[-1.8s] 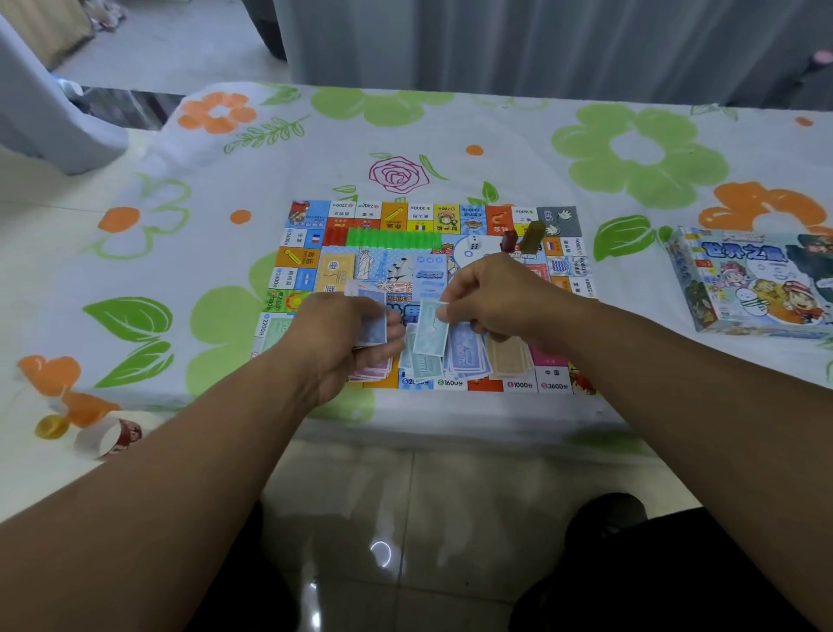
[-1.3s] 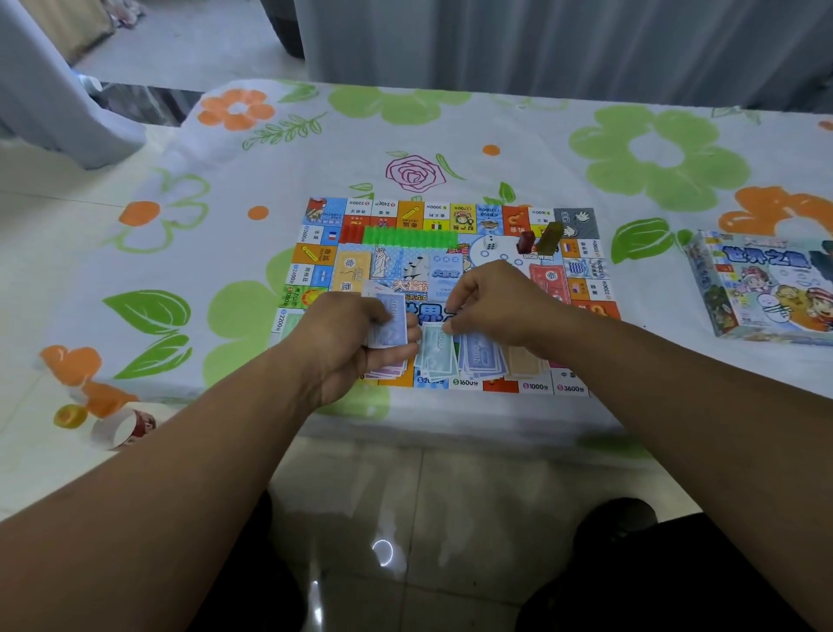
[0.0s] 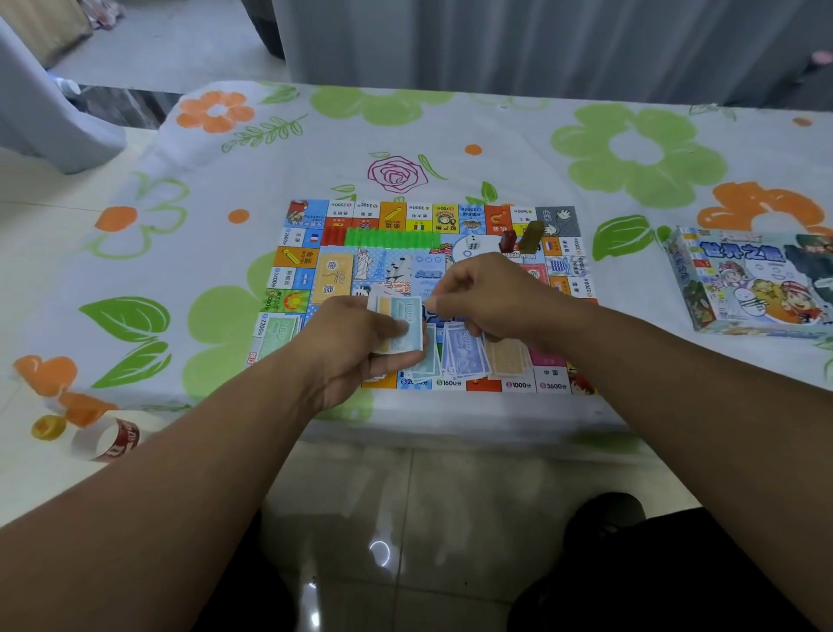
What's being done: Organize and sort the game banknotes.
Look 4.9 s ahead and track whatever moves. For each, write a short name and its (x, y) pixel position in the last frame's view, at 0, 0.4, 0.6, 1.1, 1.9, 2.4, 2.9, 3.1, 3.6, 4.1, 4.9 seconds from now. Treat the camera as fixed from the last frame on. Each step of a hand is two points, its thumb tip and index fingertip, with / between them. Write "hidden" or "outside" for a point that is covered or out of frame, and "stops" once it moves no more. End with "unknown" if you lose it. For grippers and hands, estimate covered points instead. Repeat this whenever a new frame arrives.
stack of mixed game banknotes: (392, 323) (353, 325) (347, 326) (382, 322) (434, 322) (443, 321) (430, 319) (426, 319) (358, 322) (372, 321) (427, 322)
teal banknote: (406, 323) (413, 327) (418, 347) (425, 354) hidden hidden hidden hidden hidden hidden hidden
yellow banknote: hidden (352, 325) (346, 327) (400, 326) (508, 347) (510, 350) hidden hidden hidden hidden hidden
yellow banknote: hidden hidden hidden hidden (441, 323) (479, 320) (507, 346) (506, 353) (506, 353) (506, 353) hidden
teal banknote: hidden hidden hidden hidden hidden (445, 322) (432, 319) (435, 320) (420, 331) (422, 353) (422, 353)
yellow banknote: hidden hidden hidden hidden hidden hidden hidden hidden (360, 322) (381, 322) (510, 338)
left hand: (407, 333)/(412, 317) (366, 323)/(377, 318) (350, 324)/(366, 314) (405, 329)/(407, 316) (441, 329)/(451, 316) (465, 322)/(467, 318) (429, 322)/(447, 316) (432, 326)/(439, 311) (374, 317)/(382, 314) (382, 327)/(391, 314) (428, 322)/(449, 320)
right hand: (429, 302)/(438, 308) (421, 307)/(427, 308) (424, 329)/(429, 327) (407, 301)/(417, 308) (511, 326)/(511, 322) (484, 306)/(490, 303) (513, 325)/(515, 319) (470, 302)/(477, 309) (424, 311)/(430, 310) (417, 305)/(426, 310) (512, 318)/(514, 317)

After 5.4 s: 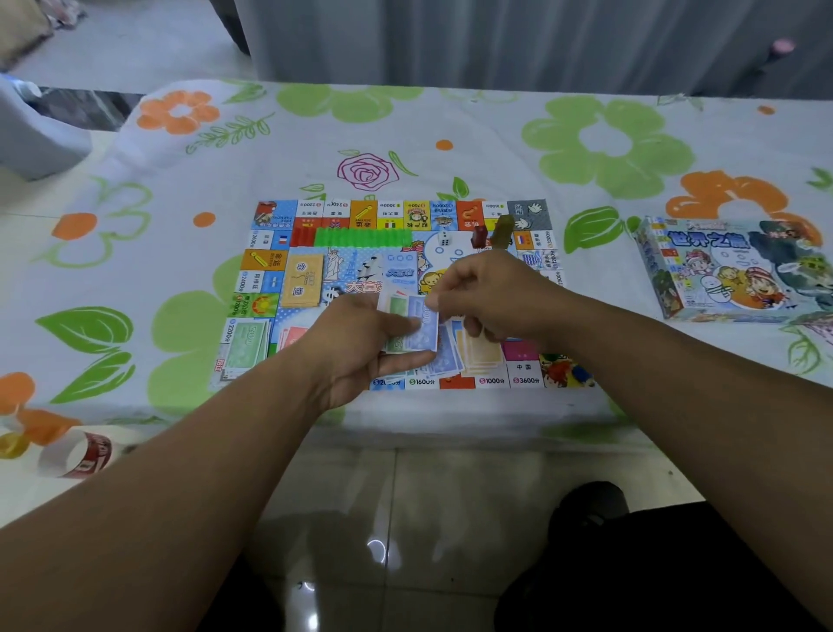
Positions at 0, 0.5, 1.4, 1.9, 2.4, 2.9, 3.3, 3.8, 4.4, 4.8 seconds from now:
stack of mixed game banknotes: (396, 318) (365, 323) (258, 332) (180, 359) (187, 353) (168, 371) (177, 361) (226, 336) (299, 326) (328, 330)
blue banknote: (420, 323) (438, 344) (433, 353) stops
green banknote: hidden (367, 323) (319, 309) (245, 342) (240, 355) hidden hidden hidden hidden hidden
green banknote: hidden hidden (259, 332) (184, 358) (205, 352) (236, 344) (247, 347) hidden hidden hidden
teal banknote: hidden hidden hidden hidden hidden (166, 371) (181, 362) (255, 334) (386, 327) (392, 350)
teal banknote: hidden hidden hidden hidden hidden hidden hidden hidden (299, 327) (332, 331)
left hand: (418, 327)/(427, 315) (366, 322)/(385, 319) (263, 328)/(279, 318) (174, 358)/(198, 347) (204, 358)/(213, 342) (165, 361)/(184, 351) (173, 363)/(194, 349) (244, 336)/(253, 328) (308, 318)/(325, 319) (330, 335)/(346, 322)
right hand: (430, 300)/(439, 308) (437, 323)/(441, 322) (326, 286)/(337, 289) (247, 320)/(258, 318) (213, 323)/(223, 330) (230, 322)/(245, 322) (245, 321)/(257, 311) (264, 312)/(274, 310) (395, 304)/(399, 305) (395, 312)/(401, 308)

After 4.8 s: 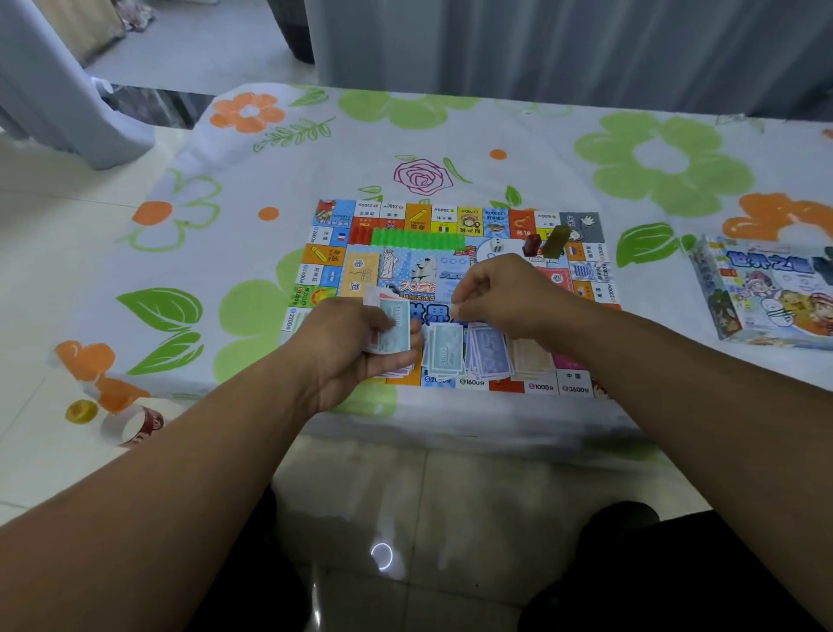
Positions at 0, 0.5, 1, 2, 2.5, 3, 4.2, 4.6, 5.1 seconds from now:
stack of mixed game banknotes: (388, 324) (392, 319) (375, 323) (292, 326) (328, 314) (290, 314) (319, 318) (383, 317) (443, 318)
teal banknote: (393, 326) (423, 321) (445, 344) stops
red banknote: hidden (397, 318) (382, 324) (353, 342) stops
green banknote: hidden hidden hidden (291, 325) (354, 319) (370, 312) hidden hidden (314, 331)
yellow banknote: hidden hidden hidden hidden hidden (291, 315) (370, 302) (458, 312) (518, 330)
green banknote: hidden hidden hidden hidden hidden hidden (320, 319) (384, 317) (444, 318)
left hand: (390, 329)/(404, 318) (409, 319)/(414, 317) (375, 332)/(388, 317) (287, 326)/(313, 318) (350, 321)/(355, 305) (298, 299)/(310, 300) (326, 311)/(339, 302) (381, 311)/(400, 306) (443, 313)/(457, 312)
right hand: (451, 312)/(457, 308) (437, 306)/(445, 307) (443, 317)/(449, 310) (361, 314)/(368, 313) (361, 299)/(369, 298) (384, 291)/(387, 293) (377, 284)/(385, 285) (463, 291)/(468, 292) (525, 311)/(526, 311)

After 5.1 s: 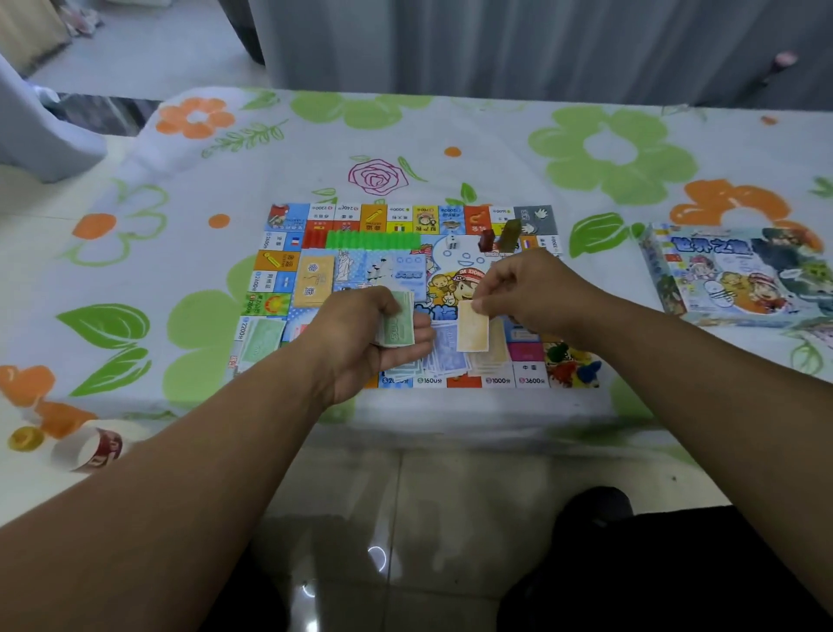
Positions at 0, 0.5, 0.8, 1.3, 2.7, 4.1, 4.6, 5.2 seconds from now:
stack of mixed game banknotes: (396, 318) (425, 320) (409, 316) (250, 335) (294, 324) (430, 316) (426, 318) (420, 316)
yellow banknote: (472, 326) (488, 347) (488, 347) (488, 347) (488, 347) hidden hidden hidden
green banknote: (397, 318) (431, 322) (429, 322) (342, 318) hidden (264, 341) stops
yellow banknote: hidden hidden hidden (247, 335) (352, 307) (491, 344) hidden hidden
yellow banknote: hidden hidden hidden hidden (294, 325) (460, 316) (491, 334) (492, 341)
yellow banknote: hidden hidden hidden hidden hidden (434, 318) (435, 320) (471, 315)
left hand: (395, 313)/(411, 311) (431, 324)/(439, 315) (428, 321)/(435, 313) (255, 328)/(273, 323) (292, 320)/(311, 309) (450, 322)/(451, 312) (425, 328)/(440, 316) (435, 321)/(438, 314)
right hand: (478, 306)/(479, 307) (468, 301)/(474, 304) (435, 303)/(442, 303) (346, 298)/(354, 299) (360, 284)/(363, 285) (468, 309)/(473, 302) (498, 326)/(500, 318) (483, 300)/(487, 300)

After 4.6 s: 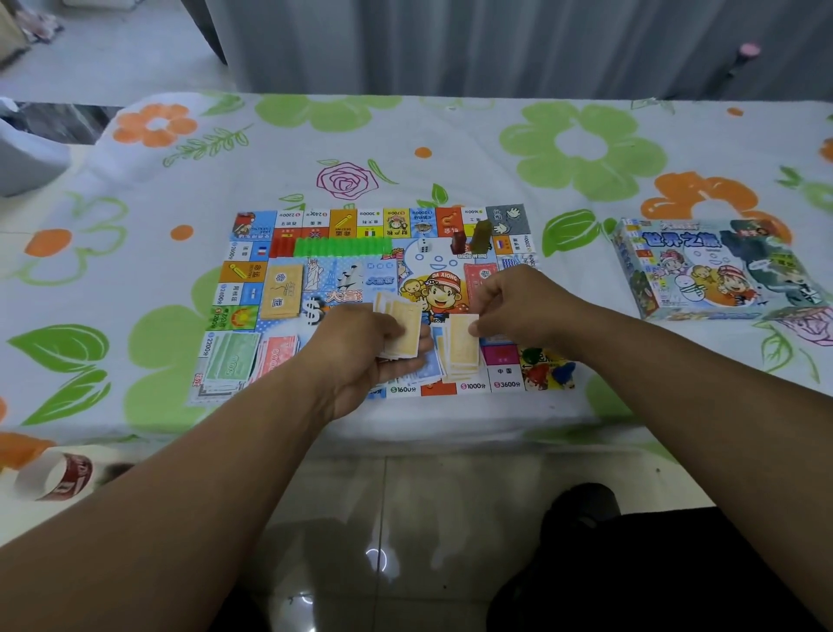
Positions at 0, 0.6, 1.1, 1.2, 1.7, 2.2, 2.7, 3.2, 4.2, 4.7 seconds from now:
stack of mixed game banknotes: (396, 326) (390, 325) (393, 325) (394, 325) (378, 325) (369, 328) (315, 325) (218, 347) (262, 334) (315, 335)
yellow banknote: (405, 328) (441, 321) (460, 344) (463, 349) (463, 349) hidden hidden hidden hidden hidden
yellow banknote: hidden (394, 327) (400, 327) (406, 328) (439, 325) (458, 345) (453, 358) stops
red banknote: hidden hidden hidden hidden (382, 327) (372, 328) (346, 330) (283, 351) hidden hidden
blue banknote: hidden hidden hidden hidden hidden hidden (314, 326) (211, 350) (284, 335) (411, 350)
blue banknote: hidden hidden hidden hidden hidden hidden hidden hidden (261, 334) (318, 337)
left hand: (395, 336)/(411, 323) (405, 329)/(409, 321) (391, 335)/(404, 321) (401, 336)/(405, 321) (390, 323)/(396, 321) (366, 328)/(386, 322) (341, 336)/(345, 320) (213, 339)/(237, 332) (287, 336)/(290, 318) (313, 336)/(335, 328)
right hand: (470, 331)/(472, 323) (454, 305)/(457, 305) (451, 312)/(456, 311) (434, 303)/(444, 311) (458, 309)/(459, 311) (470, 322)/(474, 322) (346, 311)/(352, 307) (291, 330)/(299, 330) (298, 316)/(305, 312) (415, 325)/(417, 327)

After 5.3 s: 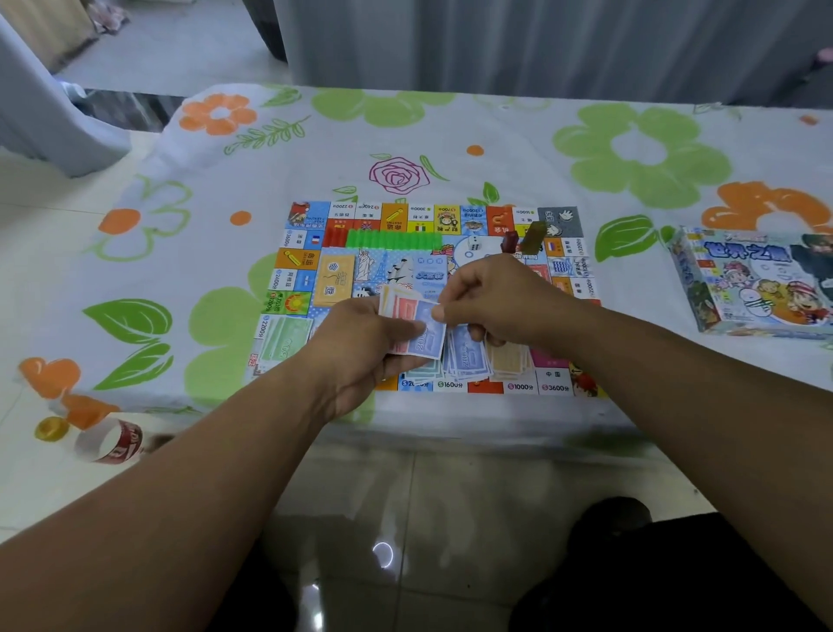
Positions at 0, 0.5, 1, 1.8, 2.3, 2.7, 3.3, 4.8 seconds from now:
stack of mixed game banknotes: (400, 318) (383, 326) (351, 323) (278, 331) (264, 332) (258, 334) (313, 323) (334, 322)
blue banknote: (427, 328) (461, 348) (458, 355) (458, 355) (458, 355) (458, 355) (458, 355) hidden
red banknote: (405, 314) (387, 326) (375, 330) (333, 352) (333, 352) hidden hidden hidden
red banknote: hidden hidden hidden (286, 333) (303, 328) (324, 345) hidden hidden
blue banknote: hidden hidden hidden hidden (265, 335) (256, 336) (341, 320) (459, 352)
green banknote: hidden hidden hidden hidden hidden hidden (317, 325) (364, 319)
left hand: (422, 331)/(424, 314) (383, 328)/(402, 320) (369, 335)/(373, 318) (274, 335)/(291, 319) (281, 333)/(286, 324) (255, 335)/(279, 327) (333, 321)/(340, 307) (347, 317)/(357, 306)
right hand: (434, 310)/(445, 314) (468, 324)/(471, 327) (378, 304)/(390, 309) (337, 319)/(346, 316) (314, 309)/(322, 310) (330, 322)/(342, 319) (357, 302)/(364, 302) (375, 302)/(384, 302)

